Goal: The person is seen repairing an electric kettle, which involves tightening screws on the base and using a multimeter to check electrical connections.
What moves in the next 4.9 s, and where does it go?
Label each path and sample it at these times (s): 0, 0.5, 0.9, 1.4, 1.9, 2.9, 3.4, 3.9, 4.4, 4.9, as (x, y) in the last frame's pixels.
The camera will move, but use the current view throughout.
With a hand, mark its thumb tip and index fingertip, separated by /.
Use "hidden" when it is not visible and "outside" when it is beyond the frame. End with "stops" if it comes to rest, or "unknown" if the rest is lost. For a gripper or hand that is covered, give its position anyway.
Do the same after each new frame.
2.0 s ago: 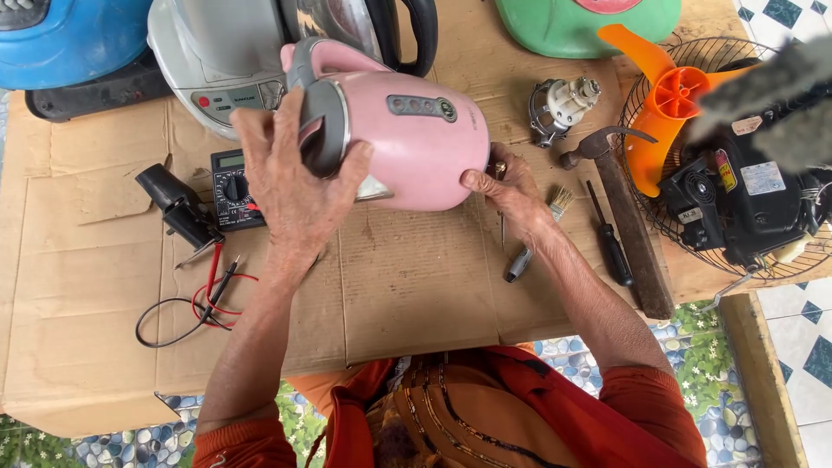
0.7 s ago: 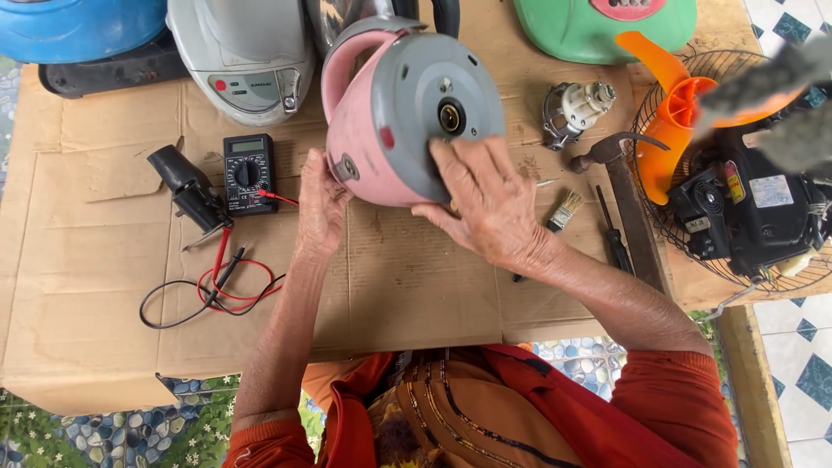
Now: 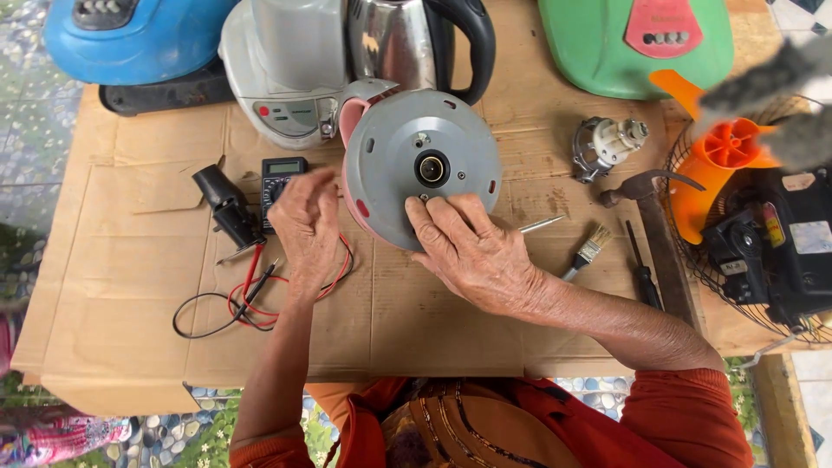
pink electric kettle with grey base: (422, 168) (412, 181) (421, 175) (429, 169) (428, 161) (435, 168) (435, 173) (433, 178) (431, 184) (432, 187)
clear-handled tester screwdriver: (536, 226) (536, 226) (536, 226) (536, 226) (502, 247) (496, 263) stops
left hand: (328, 186)/(336, 168) (386, 143)/(393, 96) (384, 138)/(408, 95) (394, 130)/(418, 87) (386, 125)/(408, 77) (392, 134)/(415, 85) (391, 140)/(415, 89) (388, 146)/(412, 95) (390, 152)/(414, 105) (389, 151)/(414, 104)
right hand: (418, 243)/(413, 203) (426, 236)/(400, 219) (416, 245)/(410, 212) (427, 250)/(420, 203) (439, 313)/(434, 292) (461, 211)/(470, 174) (466, 192)/(471, 163) (520, 150)/(530, 145) (475, 181)/(474, 171) (414, 159)/(410, 159)

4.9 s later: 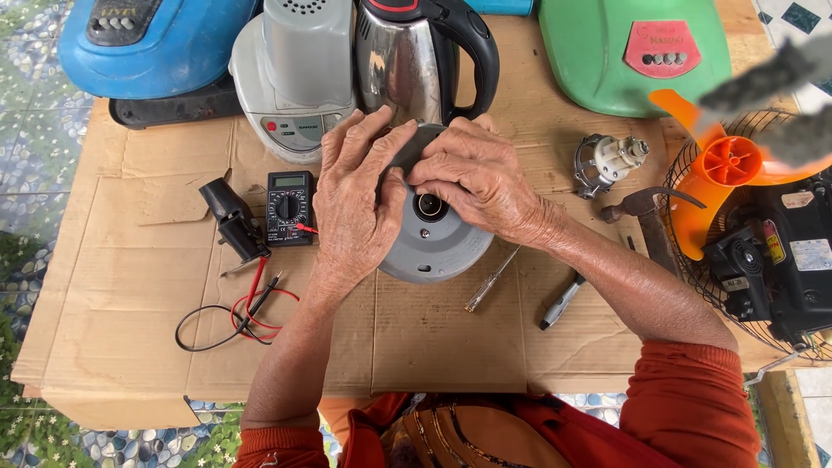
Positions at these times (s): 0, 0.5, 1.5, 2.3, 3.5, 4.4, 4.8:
clear-handled tester screwdriver: (491, 279) (491, 279) (491, 279) (491, 279) (491, 279) (507, 256) (508, 258)
left hand: (387, 170)/(411, 126) (392, 169)/(416, 124) (383, 166)/(419, 126) (406, 167)/(418, 117) (399, 168)/(422, 115) (404, 159)/(418, 116) (403, 162)/(418, 118)
right hand: (411, 179)/(407, 179) (416, 167)/(413, 172) (420, 173)/(434, 169) (424, 174)/(447, 157) (439, 223)/(446, 213) (486, 291)/(467, 289) (473, 287)/(470, 291)

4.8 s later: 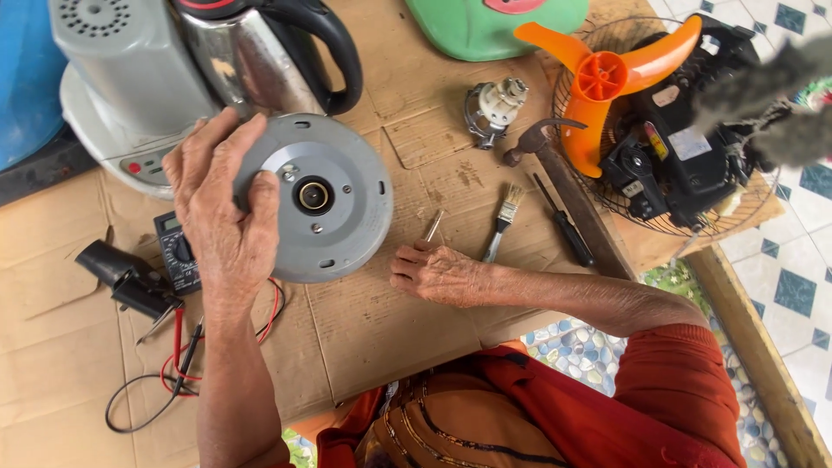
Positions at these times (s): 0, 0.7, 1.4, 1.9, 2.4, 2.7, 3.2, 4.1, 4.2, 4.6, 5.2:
clear-handled tester screwdriver: (432, 230) (462, 205) (388, 193) (386, 192) (363, 199) (344, 209) (315, 236) (317, 240) (326, 235) (315, 241) (347, 215)
left hand: (262, 175)/(261, 123) (254, 183)/(254, 130) (260, 185)/(255, 130) (260, 185)/(258, 131) (304, 205)/(262, 126) (317, 233)/(257, 130) (308, 224)/(265, 133) (302, 218)/(258, 133) stops
right hand: (406, 270)/(404, 275) (479, 198)/(482, 179) (419, 178)/(428, 152) (414, 184)/(421, 156) (382, 197)/(374, 166) (350, 197)/(325, 166) (309, 244)/(298, 212) (308, 261)/(286, 238) (305, 258)/(287, 228) (318, 256)/(266, 224) (331, 228)/(349, 195)

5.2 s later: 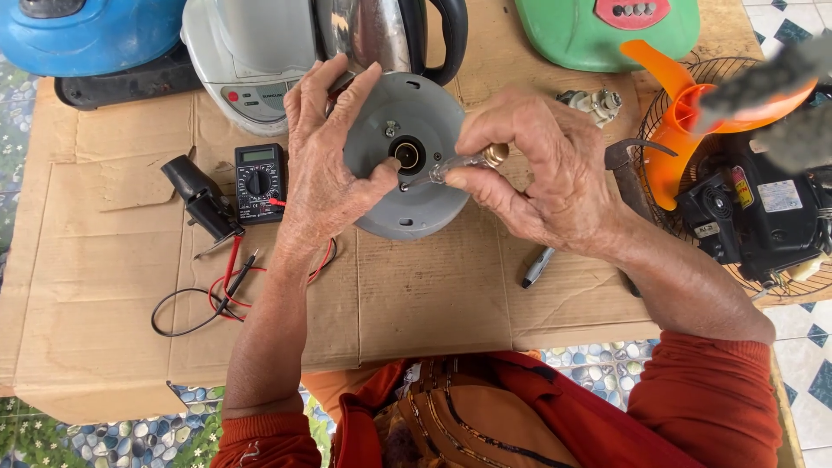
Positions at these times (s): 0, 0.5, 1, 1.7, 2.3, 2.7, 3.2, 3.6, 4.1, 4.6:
clear-handled tester screwdriver: (452, 168) (439, 179) (446, 162) (457, 167) (453, 178) (451, 179) (450, 177) (457, 162) (474, 158) (460, 163)
left hand: (394, 164)/(377, 73) (397, 158)/(387, 65) (401, 158)/(389, 64) (396, 159)/(390, 67) (392, 155)/(388, 65) (389, 152)/(383, 64) (395, 151)/(388, 61) (388, 153)/(379, 64) (396, 150)/(390, 62) (396, 148)/(388, 61)
right hand: (443, 172)/(471, 144) (501, 169)/(453, 165) (457, 150)/(457, 140) (471, 176)/(468, 152) (455, 195)/(473, 175) (467, 187)/(481, 155) (496, 146)/(475, 167) (464, 166)/(515, 153) (485, 153)/(513, 138) (506, 124)/(492, 148)

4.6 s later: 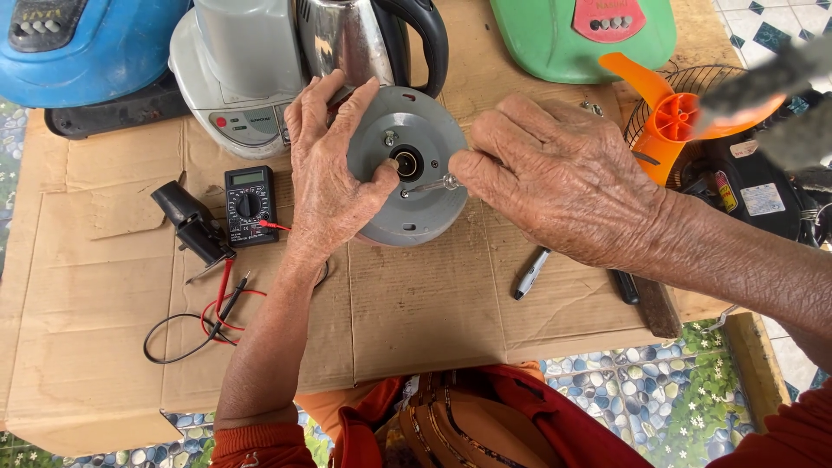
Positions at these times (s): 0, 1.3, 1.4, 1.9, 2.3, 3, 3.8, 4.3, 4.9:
clear-handled tester screwdriver: (447, 182) (439, 180) (443, 175) (417, 193) (412, 190) (475, 169) (491, 171) stops
left hand: (386, 167)/(375, 83) (397, 171)/(393, 86) (392, 170)/(388, 86) (390, 169)/(385, 85) (385, 169)/(380, 84) (391, 176)/(386, 94) (397, 180)/(395, 98) stops
right hand: (490, 142)/(478, 166) (478, 139)/(488, 163) (446, 168)/(498, 157) (500, 161)/(460, 168) (439, 163)/(460, 178) (540, 142)/(508, 144) (516, 154)/(533, 161) (513, 152)/(535, 162) (561, 139)/(533, 166)

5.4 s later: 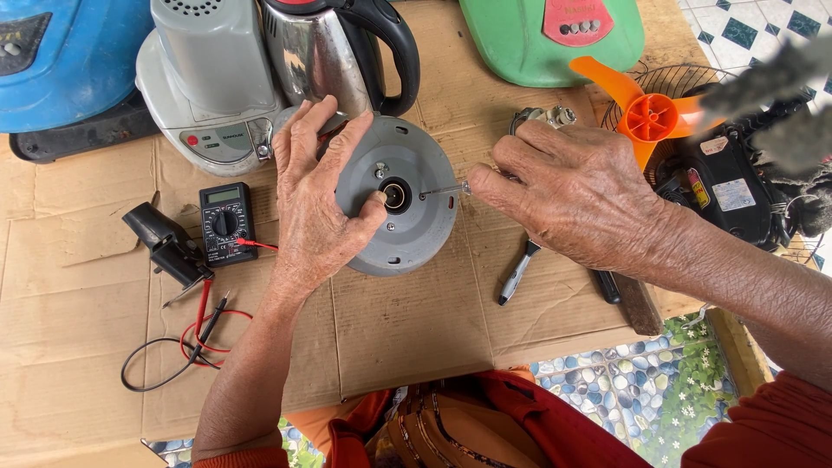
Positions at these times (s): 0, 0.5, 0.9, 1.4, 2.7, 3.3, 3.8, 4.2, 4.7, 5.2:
pink electric kettle with grey base: (393, 195) (393, 194) (392, 194) (389, 193) (368, 186) (371, 189) (375, 190) (375, 187) (373, 188) (369, 190)
clear-handled tester screwdriver: (462, 187) (462, 191) (457, 190) (444, 196) (435, 177) (427, 173) (430, 173) (428, 173) (434, 174) (450, 173)
left hand: (376, 198)/(369, 118) (377, 199)/(371, 116) (375, 199)/(368, 115) (372, 199)/(364, 114) (347, 187)/(331, 110) (351, 190)/(338, 113) (353, 191)/(340, 113) (355, 187)/(341, 111) (359, 184)/(338, 113) (347, 190)/(333, 116)
right hand: (520, 153)/(501, 179) (524, 155)/(498, 181) (514, 156)/(492, 183) (433, 203)/(499, 209) (523, 153)/(462, 156) (496, 157)/(459, 151) (488, 151)/(460, 154) (436, 178)/(473, 142) (425, 171)/(420, 171) (431, 180)/(428, 165)

